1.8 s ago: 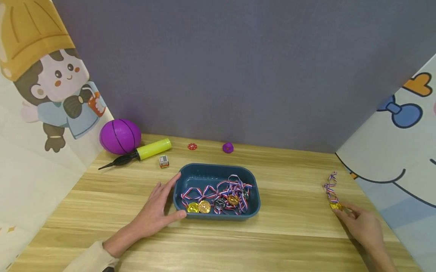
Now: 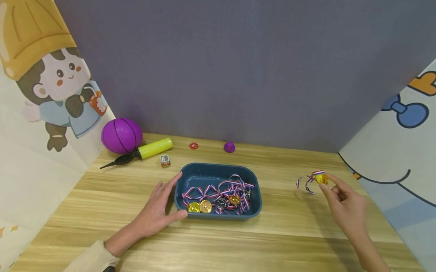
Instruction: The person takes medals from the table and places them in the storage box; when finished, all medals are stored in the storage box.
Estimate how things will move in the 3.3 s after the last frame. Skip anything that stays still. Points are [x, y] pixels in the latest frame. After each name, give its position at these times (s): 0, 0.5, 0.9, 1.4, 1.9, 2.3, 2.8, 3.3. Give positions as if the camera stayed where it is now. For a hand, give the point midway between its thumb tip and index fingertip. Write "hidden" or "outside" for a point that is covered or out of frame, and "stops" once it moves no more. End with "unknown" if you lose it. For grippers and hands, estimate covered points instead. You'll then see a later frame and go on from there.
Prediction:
gold medal with striped ribbon: [322, 179] [313, 172] [307, 167] [298, 159] [285, 156] [260, 170] [246, 184] [239, 186]
right hand: [327, 182] [319, 174] [312, 168] [305, 161] [289, 156] [263, 171] [248, 185] [241, 188]

